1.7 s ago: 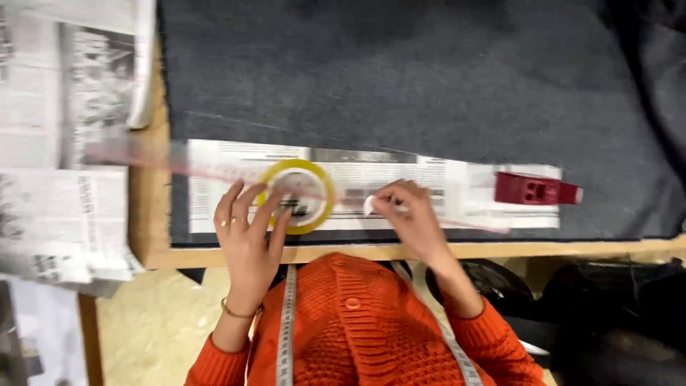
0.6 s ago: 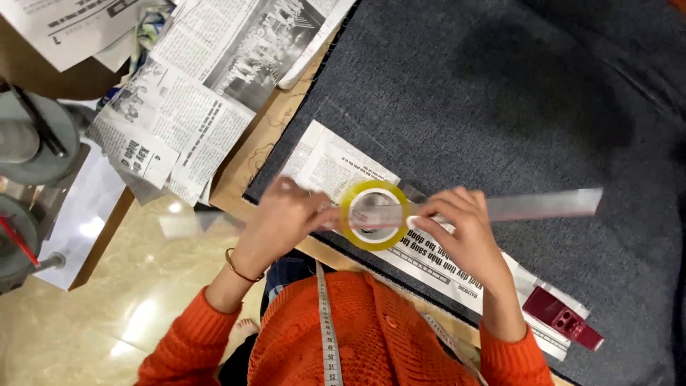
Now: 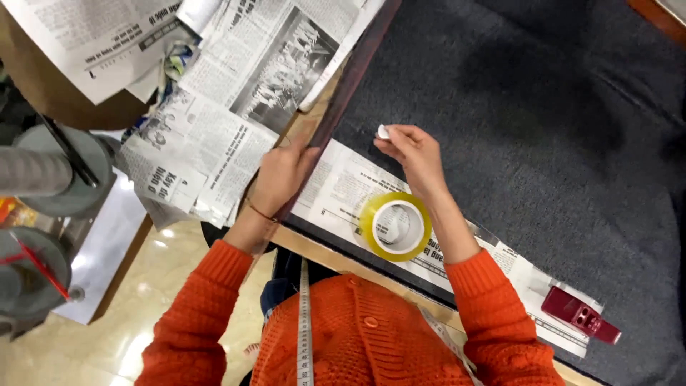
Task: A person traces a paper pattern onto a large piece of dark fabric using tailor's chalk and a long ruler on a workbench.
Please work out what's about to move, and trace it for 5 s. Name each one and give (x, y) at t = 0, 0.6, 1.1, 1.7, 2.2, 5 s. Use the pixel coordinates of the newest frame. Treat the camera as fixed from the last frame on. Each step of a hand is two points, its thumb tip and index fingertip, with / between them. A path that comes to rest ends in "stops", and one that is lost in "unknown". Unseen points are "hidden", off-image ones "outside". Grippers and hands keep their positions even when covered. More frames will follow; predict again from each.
long clear ruler with red edge: (330, 120) (329, 121) (329, 124) (327, 129) (319, 137) hidden
white tailor's chalk: (383, 132) (361, 93) (358, 93) (371, 123) (367, 143) hidden
left hand: (315, 150)/(312, 125) (320, 142)/(322, 113) (324, 142)/(320, 114) (323, 142)/(325, 114) (323, 144)/(318, 121) (393, 204)/(382, 192)
right hand: (391, 131)/(387, 129) (366, 94)/(367, 84) (363, 85)/(356, 89) (379, 130)/(378, 119) (368, 137)/(371, 130) unknown

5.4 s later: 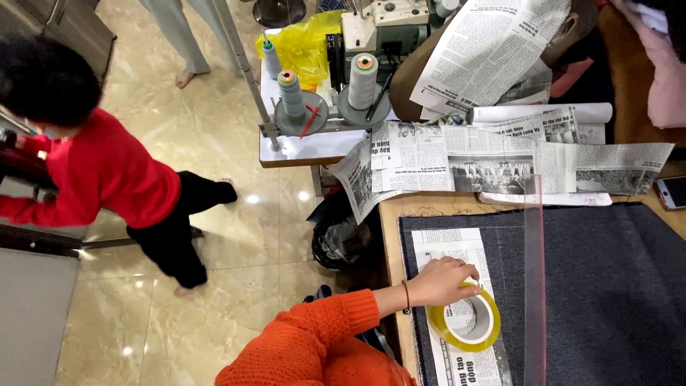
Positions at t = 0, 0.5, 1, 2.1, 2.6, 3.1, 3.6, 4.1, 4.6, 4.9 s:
long clear ruler with red edge: hidden hidden (530, 326) (496, 326) (492, 316) (514, 318) (510, 325) (505, 318) stops
left hand: (478, 291)/(473, 281) (474, 289)/(469, 279) (476, 289)/(470, 279) (483, 261)/(505, 242) (495, 259)/(511, 245) (497, 257)/(505, 243) (486, 227)/(514, 233) (495, 224)/(513, 225) (496, 230)/(503, 225) (496, 242)/(497, 232)

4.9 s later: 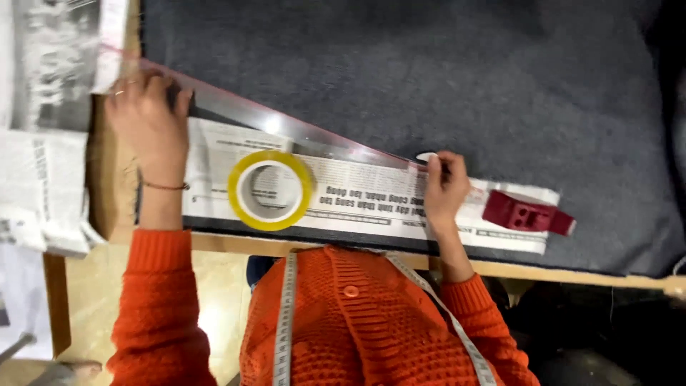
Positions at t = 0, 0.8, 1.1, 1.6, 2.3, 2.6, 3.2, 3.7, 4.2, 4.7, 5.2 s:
long clear ruler with red edge: (287, 128) (289, 131) (272, 124) (282, 125) (298, 132) (284, 133) (303, 137) (298, 135) (297, 135) (293, 133) (290, 127)
white tailor's chalk: (427, 157) (394, 144) (257, 98) (161, 63) (324, 122) (302, 115) (335, 131) (361, 144) (387, 155) (415, 166) (414, 176)
left hand: (193, 92)/(172, 89) (246, 111)/(161, 76) (242, 115)/(166, 79) (245, 110)/(180, 79) (229, 109)/(236, 107) (314, 144)/(303, 143) (351, 173)/(333, 151) (380, 185)/(360, 161) (377, 190)/(366, 160) (371, 186)/(362, 158) (352, 250)/(352, 226)
right hand: (435, 158)/(435, 157) (402, 139)/(400, 140) (260, 99)/(260, 92) (165, 66)/(164, 68) (322, 119)/(320, 119) (303, 110)/(299, 112) (366, 147)/(367, 155) (369, 147)/(364, 148) (358, 145)/(360, 148) (422, 172)/(418, 166) (419, 185)/(428, 184)

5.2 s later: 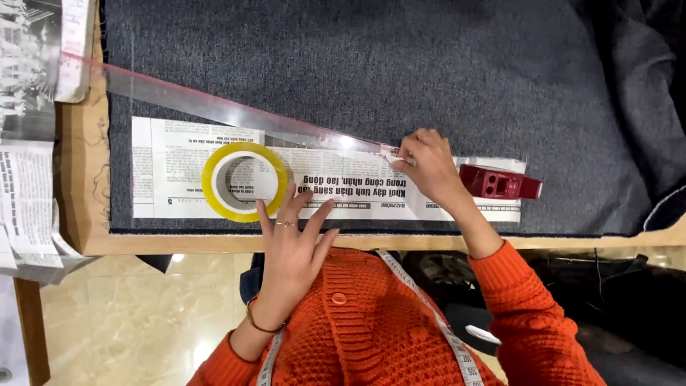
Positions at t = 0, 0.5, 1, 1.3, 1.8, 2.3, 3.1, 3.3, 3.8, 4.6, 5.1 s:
long clear ruler with red edge: (265, 121) (266, 122) (261, 120) (258, 119) (263, 108) (369, 57) (289, 74) (310, 68) (380, 88) (271, 101) (292, 109)
white tailor's chalk: (390, 158) (389, 162) (389, 161) (391, 159) (395, 130) (452, 107) (413, 138) (409, 136) (449, 160) (421, 206) (444, 170)
left hand: (335, 227)/(332, 203) (331, 228)/(331, 204) (353, 216)/(358, 194) (349, 209)/(356, 186) (352, 205)/(357, 185) (355, 207)/(359, 183) (271, 223)/(276, 213) (266, 221)/(270, 213) (299, 230)/(306, 222) (333, 244)/(342, 237) (401, 219)/(406, 195)
right hand: (396, 166)/(404, 163) (392, 168)/(398, 167) (391, 169)/(398, 168) (392, 167)/(400, 166) (391, 142)/(403, 140) (442, 115)/(454, 118) (402, 142)/(412, 146) (398, 142)/(408, 145) (437, 161)/(444, 170) (411, 195)/(418, 209) (441, 171)/(437, 169)

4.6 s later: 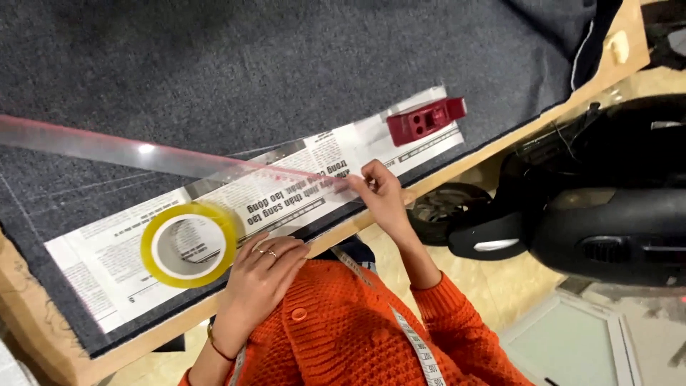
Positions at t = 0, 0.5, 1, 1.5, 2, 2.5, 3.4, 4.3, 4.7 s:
long clear ruler with red edge: (171, 160) (197, 157) (214, 161) (219, 161) (220, 160) (218, 160) (219, 157) (228, 161) (235, 163)
white tailor's chalk: (367, 180) (371, 136) (315, 134) (306, 139) (305, 139) (275, 132) (282, 113) (360, 115) (357, 159)
left hand: (302, 259)/(307, 248) (356, 200)/(349, 176) (354, 173)/(340, 144) (352, 171)/(340, 143) (358, 172)/(340, 146) (350, 170)/(330, 147) (337, 173)/(308, 150) (358, 167)/(334, 143) (359, 179)/(338, 163)
right hand: (352, 175)/(366, 183) (369, 138)/(364, 139) (323, 133)/(322, 132) (312, 134)/(317, 139) (316, 141)/(315, 141) (286, 135)/(279, 140) (286, 117)/(277, 116) (370, 119)/(367, 123) (360, 161)/(356, 156)

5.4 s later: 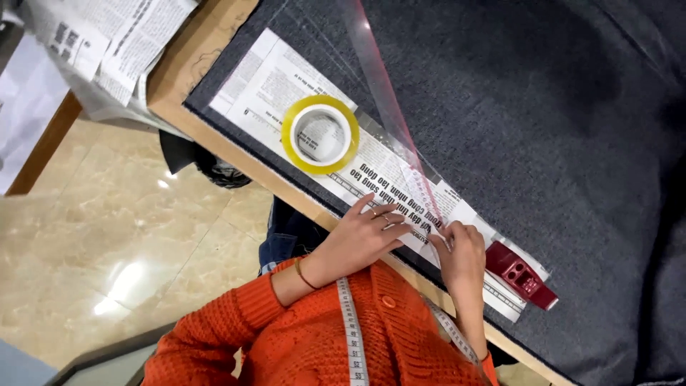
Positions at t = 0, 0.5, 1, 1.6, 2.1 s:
long clear ruler with red edge: (388, 107) (381, 85) (390, 90) (535, 14) (665, 181)
white tailor's chalk: (443, 233) (438, 235) (441, 217) (548, 163) (627, 276)
left hand: (407, 242)/(409, 228) (366, 215)/(377, 218) (322, 183)/(329, 176) (210, 22)/outside (150, 18)/outside
right hand: (430, 237)/(443, 243) (423, 234)/(435, 241) (439, 221)/(441, 230) (546, 168)/(543, 177) (627, 272)/(620, 279)

